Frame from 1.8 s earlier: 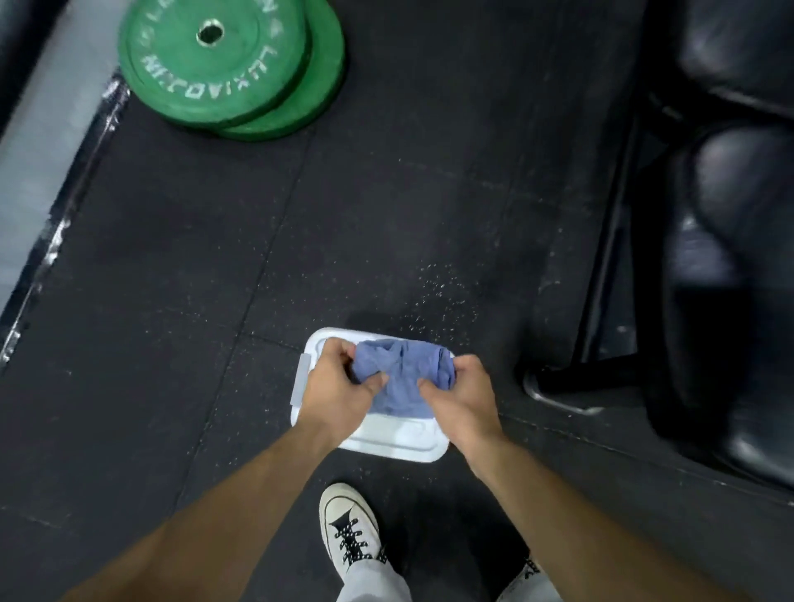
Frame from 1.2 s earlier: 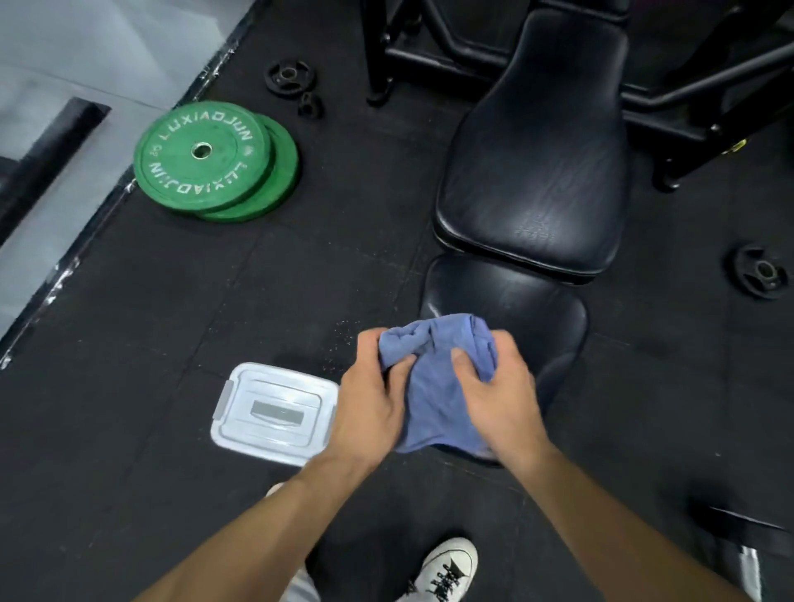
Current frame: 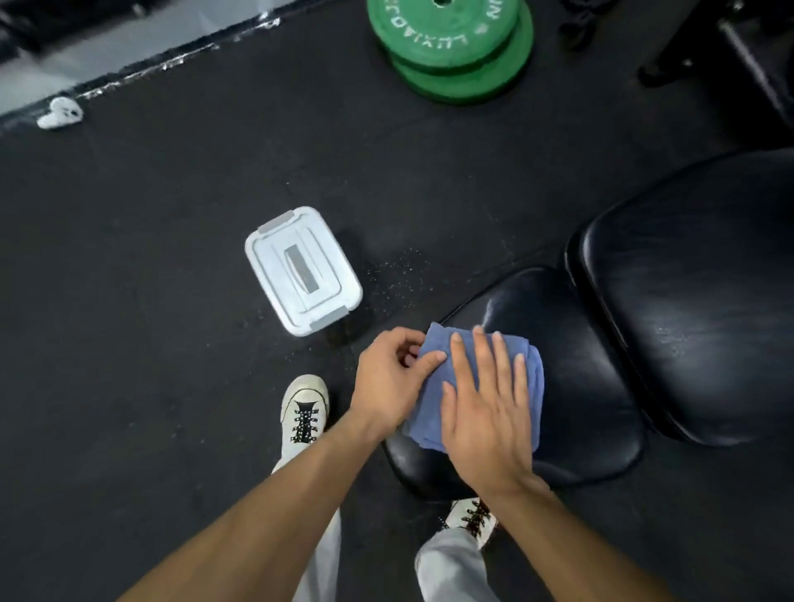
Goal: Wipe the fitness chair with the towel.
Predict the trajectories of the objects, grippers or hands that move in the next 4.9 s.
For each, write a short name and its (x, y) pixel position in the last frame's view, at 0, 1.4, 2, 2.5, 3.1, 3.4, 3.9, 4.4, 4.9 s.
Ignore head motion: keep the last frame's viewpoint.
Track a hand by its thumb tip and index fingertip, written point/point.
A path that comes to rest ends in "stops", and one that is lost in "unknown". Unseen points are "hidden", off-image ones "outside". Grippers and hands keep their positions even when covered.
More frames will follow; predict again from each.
blue towel: (476, 389) (520, 320) (438, 428) (454, 409) (522, 436) (531, 433) (524, 310) (576, 410) (575, 382)
left hand: (442, 353)/(433, 345) (338, 377)/(380, 372) (335, 386)/(378, 384) (355, 387)/(385, 379) (378, 383)/(377, 373) (393, 380)/(376, 372) (392, 378)/(373, 369) (468, 327)/(465, 306) (468, 326)/(465, 306)
right hand: (451, 385)/(464, 339) (478, 319)/(481, 282) (399, 462)/(384, 413) (407, 430)/(401, 374) (486, 451)/(498, 398) (490, 432)/(500, 381) (478, 311)/(483, 272) (541, 416)/(561, 366) (536, 376)/(546, 328)

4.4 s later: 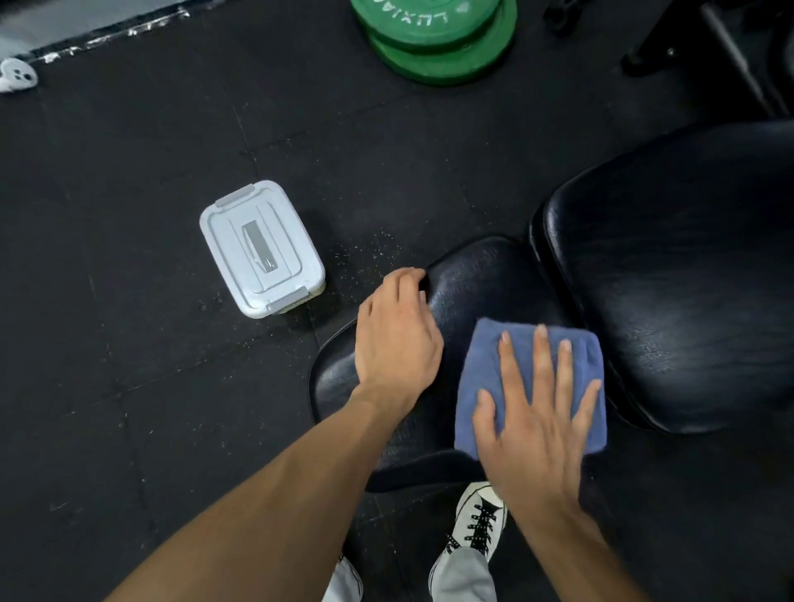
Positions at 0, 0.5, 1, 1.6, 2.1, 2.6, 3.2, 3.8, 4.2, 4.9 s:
blue towel: (531, 390) (531, 359) (494, 260) (536, 408) (543, 317) (671, 284) (647, 306) (612, 212) (699, 395) (666, 249)
left hand: (417, 296)/(417, 276) (417, 296)/(417, 276) (421, 294)/(421, 277) (433, 296)/(419, 281) (434, 298)/(420, 278) (568, 293)/(563, 267) (588, 301)/(572, 251) (574, 307)/(567, 249) (586, 308)/(587, 280) (583, 309)/(576, 273)
right hand: (493, 396)/(517, 342) (489, 352)/(503, 300) (449, 250)/(465, 219) (479, 399)/(537, 369) (507, 296)/(525, 262) (655, 286)/(666, 233) (605, 320)/(602, 272) (584, 235)/(582, 188) (673, 417)/(679, 367) (623, 257)/(629, 205)

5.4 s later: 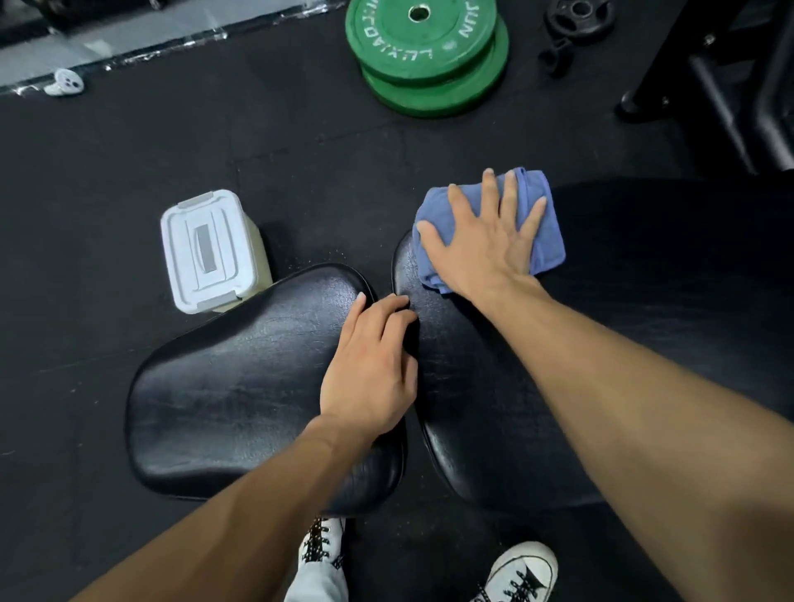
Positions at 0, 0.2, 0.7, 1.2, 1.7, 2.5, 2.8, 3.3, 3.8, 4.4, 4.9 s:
blue towel: (488, 231) (513, 292) (601, 465) (601, 271) (607, 239) (672, 283) (658, 207) (748, 335) (754, 353) (721, 208) outside
left hand: (401, 355)/(408, 317) (403, 354)/(409, 318) (492, 325)/(492, 288) (502, 321)/(499, 281) (503, 323)/(501, 281) (503, 321)/(499, 282) (604, 274)/(598, 230) (612, 262)/(597, 227) (626, 258)/(601, 228) stops
right hand: (426, 224)/(458, 188) (461, 308)/(485, 251) (560, 468)/(583, 411) (560, 265)/(570, 218) (566, 243)/(576, 194) (633, 277)/(638, 229) (620, 201)/(623, 160) (710, 344)/(720, 289) (705, 352)/(725, 301) (682, 204)/(694, 160) (793, 366)/outside

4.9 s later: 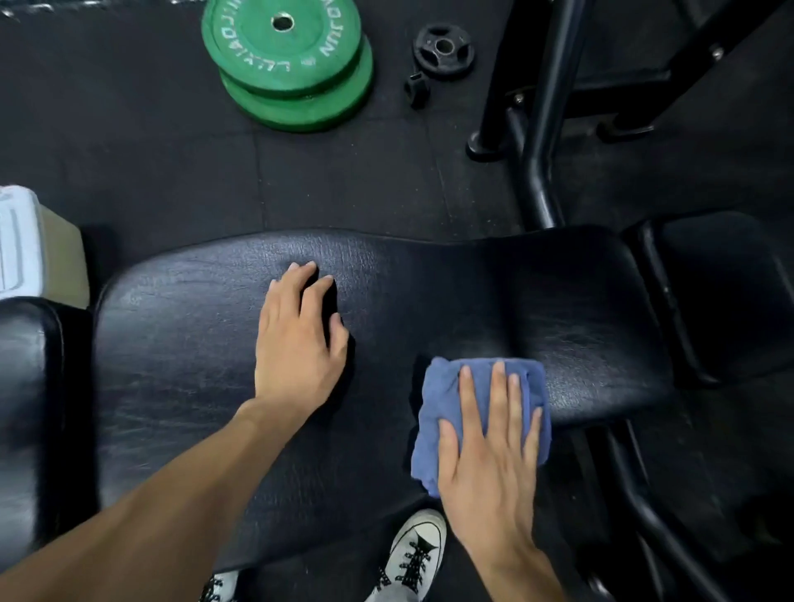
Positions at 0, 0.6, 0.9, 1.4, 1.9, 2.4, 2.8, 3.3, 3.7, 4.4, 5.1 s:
blue towel: (481, 422) (507, 368) (505, 266) (534, 331) (580, 368) (578, 244) (609, 318) (620, 363) (599, 254) (699, 272) (701, 229)
left hand: (330, 315)/(320, 281) (428, 321)/(426, 288) (428, 326)/(427, 290) (430, 323)/(428, 290) (431, 324)/(427, 292) (517, 285)/(508, 249) (518, 285)/(509, 247) (517, 287)/(509, 245) (517, 288)/(508, 248) (613, 267)/(603, 236) (612, 269)/(601, 240)
right hand: (454, 422)/(478, 373) (476, 359)/(491, 319) (477, 252)/(484, 220) (503, 330)/(523, 289) (549, 357)/(566, 319) (549, 227)/(551, 213) (572, 318)/(597, 276) (587, 357)/(606, 317) (583, 245)/(589, 215) (681, 257)/(697, 224) (682, 193)/(681, 201)

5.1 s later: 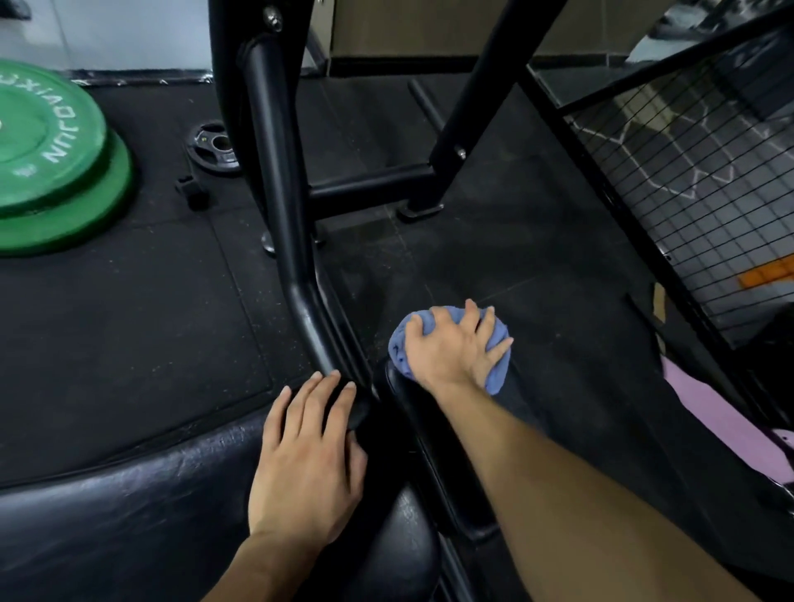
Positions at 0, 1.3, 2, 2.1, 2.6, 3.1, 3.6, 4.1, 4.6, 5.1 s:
blue towel: (449, 348) (471, 352) (485, 476) (503, 443) (510, 429) (477, 494) (506, 480) (536, 429) (484, 354) (414, 372)
left hand: (348, 438)/(343, 392) (380, 426)/(366, 394) (382, 422)/(369, 392) (383, 422)/(368, 391) (382, 421)/(369, 390) (384, 426)/(366, 393) (387, 428)/(364, 391) (389, 424)/(366, 390) (389, 423)/(369, 390) (374, 429)/(380, 391)
right hand: (420, 318)/(431, 316) (472, 319)/(475, 320) (461, 463)/(494, 428) (484, 429)/(514, 401) (488, 406)/(530, 388) (470, 481)/(534, 492) (524, 461)/(562, 469) (530, 376)/(517, 398) (469, 311)/(467, 331) (378, 352)/(400, 379)

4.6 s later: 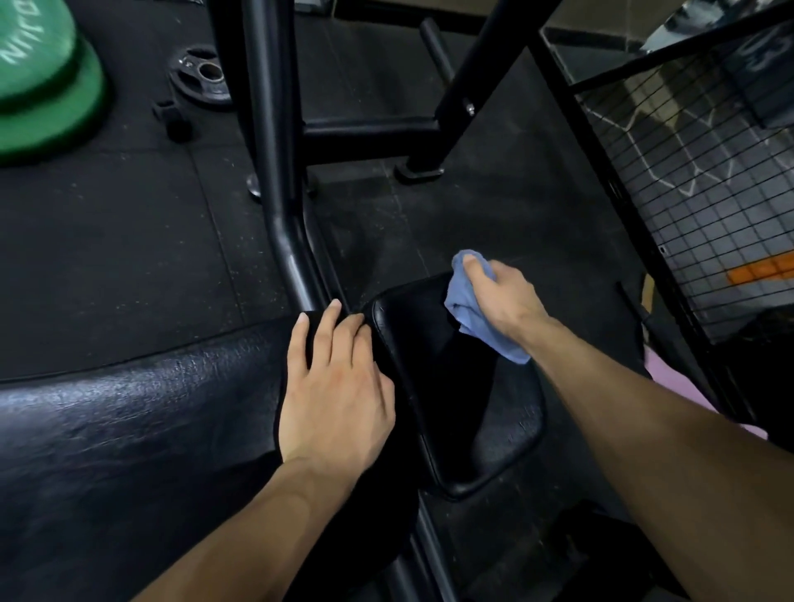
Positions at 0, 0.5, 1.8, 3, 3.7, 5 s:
blue towel: (480, 305) (405, 313) (317, 346) (317, 475) (243, 493) (255, 410)
left hand: (373, 363)/(354, 330) (356, 368)/(366, 328) (204, 436)/(218, 374) (65, 465)/(107, 393) (60, 472)/(99, 397) outside
right hand: (470, 255)/(464, 282) (367, 287)/(388, 321) (267, 331)/(299, 290) (277, 437)/(332, 388) (187, 467)/(257, 415) (197, 364)/(264, 324)

